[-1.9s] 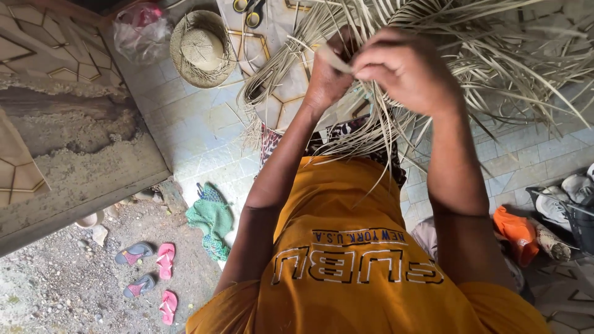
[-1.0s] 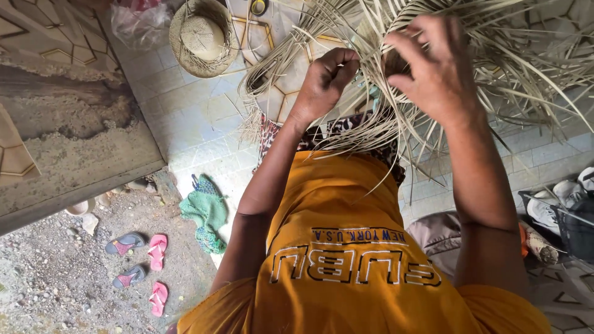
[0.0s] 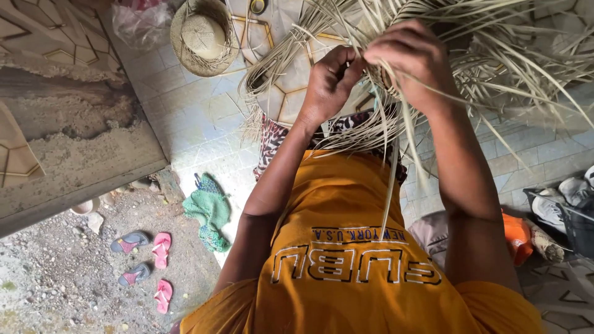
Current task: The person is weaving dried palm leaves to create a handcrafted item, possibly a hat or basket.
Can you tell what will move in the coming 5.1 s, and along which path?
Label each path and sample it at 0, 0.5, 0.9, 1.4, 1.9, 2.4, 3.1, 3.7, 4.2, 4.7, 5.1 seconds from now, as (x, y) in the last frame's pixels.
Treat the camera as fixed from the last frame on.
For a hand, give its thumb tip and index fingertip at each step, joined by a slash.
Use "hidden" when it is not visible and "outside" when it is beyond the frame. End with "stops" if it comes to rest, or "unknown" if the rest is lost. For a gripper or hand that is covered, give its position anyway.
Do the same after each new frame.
partly woven palm-leaf hat: (410, 54) (409, 56) (412, 59) (411, 58) (409, 57) (407, 57) (407, 55) (410, 48) (406, 40) (406, 39) (407, 46)
left hand: (361, 66)/(363, 69) (369, 62)/(363, 71) (367, 63)/(365, 67) (373, 59)/(371, 65) (369, 50)/(359, 74) (371, 56)/(375, 51) (378, 54)/(372, 59) (377, 61)/(375, 61) (372, 48)/(373, 49) (371, 46)/(367, 40) (351, 70)/(347, 78)
right hand: (368, 56)/(368, 58) (376, 55)/(373, 60) (371, 47)/(376, 46) (370, 33)/(371, 36) (376, 45)/(376, 49) (378, 32)/(379, 37) (413, 53)/(411, 43) outside (379, 32)/(373, 22) (339, 75)/(336, 82) (302, 129)/(297, 125)

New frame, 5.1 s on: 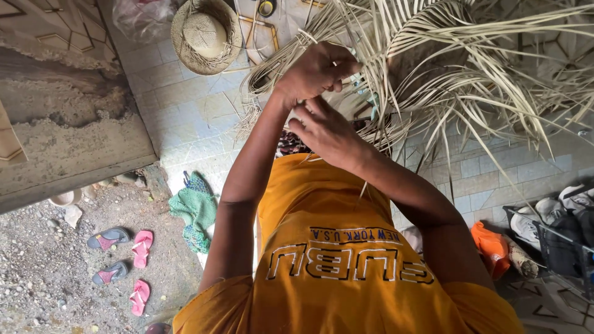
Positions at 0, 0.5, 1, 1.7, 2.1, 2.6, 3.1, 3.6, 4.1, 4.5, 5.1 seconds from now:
partly woven palm-leaf hat: (413, 52) (406, 51) (406, 61) (402, 58) (399, 54) (394, 53) (396, 56) (397, 52) (397, 48) (399, 46) (404, 46)
left hand: (357, 71)/(353, 78) (355, 70)/(360, 66) (355, 68)/(359, 71) (346, 64)/(359, 62) (354, 69)/(358, 64) (356, 71)/(359, 69) (362, 63)/(360, 72) (367, 65)/(365, 67) (367, 62)/(370, 63) (368, 55)/(372, 57) (374, 56)/(379, 47)
right hand: (305, 126)/(300, 123) (392, 70)/(390, 41) (362, 49)/(363, 37) (361, 52)/(366, 52) (363, 65)/(365, 64) (359, 50)/(357, 39) (363, 44)/(357, 39) (368, 38)/(362, 39) (370, 43)/(369, 46) (370, 49)/(380, 48) (381, 30)/(385, 31)

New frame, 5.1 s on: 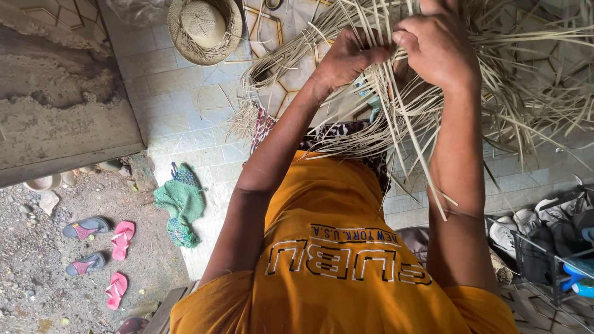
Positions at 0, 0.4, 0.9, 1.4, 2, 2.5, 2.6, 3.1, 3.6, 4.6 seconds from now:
partly woven palm-leaf hat: (418, 52) (417, 55) (423, 58) (424, 61) stops
left hand: (388, 59)/(393, 51) (387, 47)/(393, 40) (389, 55)/(396, 48) (394, 57)/(400, 45) (392, 63)/(398, 54) (399, 63)/(403, 51) (397, 64)/(401, 51) (397, 61)/(401, 51) (395, 54)/(391, 57) outside/(279, 10)
right hand: (396, 35)/(399, 36) (403, 48)/(405, 47) (418, 42)/(418, 49) (438, 36)/(441, 46) (436, 62)/(450, 39) (449, 66)/(460, 45) (448, 63)/(453, 46) (420, 62)/(419, 61) outside (385, 86)/(384, 48)

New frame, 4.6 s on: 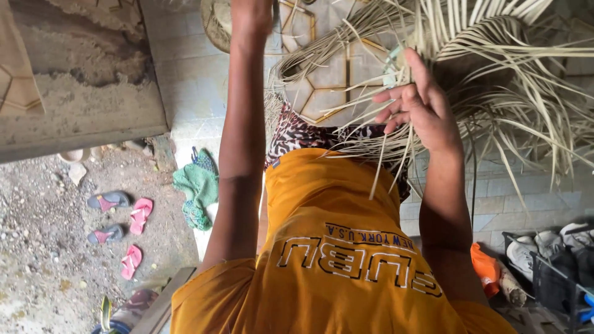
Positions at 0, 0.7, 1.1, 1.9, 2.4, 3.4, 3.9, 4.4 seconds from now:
single long palm-leaf strip: hidden (351, 91) (357, 85) (350, 120) (351, 119) (400, 94) (397, 90) (408, 93)
left hand: outside (287, 72)/(293, 85) (306, 67)/(315, 64) (349, 125)/(353, 118) (352, 130)/(354, 121) (293, 162)/(300, 157) (259, 160)/(265, 152) (259, 107)/(261, 96)
right hand: (406, 85)/(409, 45) (379, 126)/(377, 99) (368, 135)/(363, 117) (353, 108)/(356, 105) (354, 121)/(355, 117) (562, 12)/(585, 14) unknown

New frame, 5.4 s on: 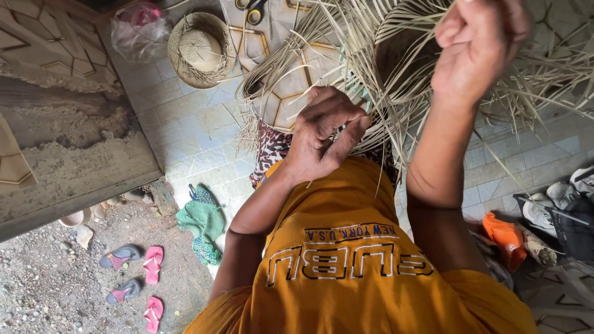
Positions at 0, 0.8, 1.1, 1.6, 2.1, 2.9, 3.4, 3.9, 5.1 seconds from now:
single long palm-leaf strip: (401, 79) (410, 71) (437, 55) (422, 28) (349, 61) (352, 59) (332, 73) (325, 74) hidden
left hand: (368, 124)/(365, 124) (367, 78)/(364, 77) (314, 66)/(315, 73) (317, 63)/(324, 63) (320, 71)/(324, 76) (340, 79)/(341, 84) (297, 103)/(298, 107) (280, 108)/(282, 110) (343, 64)/(345, 67)
right hand: outside (471, 73)/(467, 68) unknown

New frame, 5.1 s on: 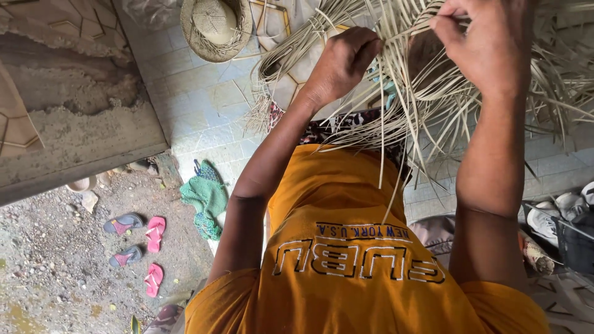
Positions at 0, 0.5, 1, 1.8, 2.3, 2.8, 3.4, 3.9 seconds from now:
left hand: (377, 47)/(379, 51) (375, 54)/(381, 58) (385, 53)/(384, 51) (386, 48)/(381, 59) (388, 46)/(393, 45) (390, 46)/(385, 57) (396, 41)/(398, 47) (395, 39)/(400, 42)
right hand: (433, 18)/(445, 19) (389, 56)/(385, 52) (381, 23)/(385, 35) (389, 17)/(389, 22) (402, 31)/(398, 41) (395, 32)/(403, 28) (401, 24)/(403, 22) (412, 31)/(410, 40)

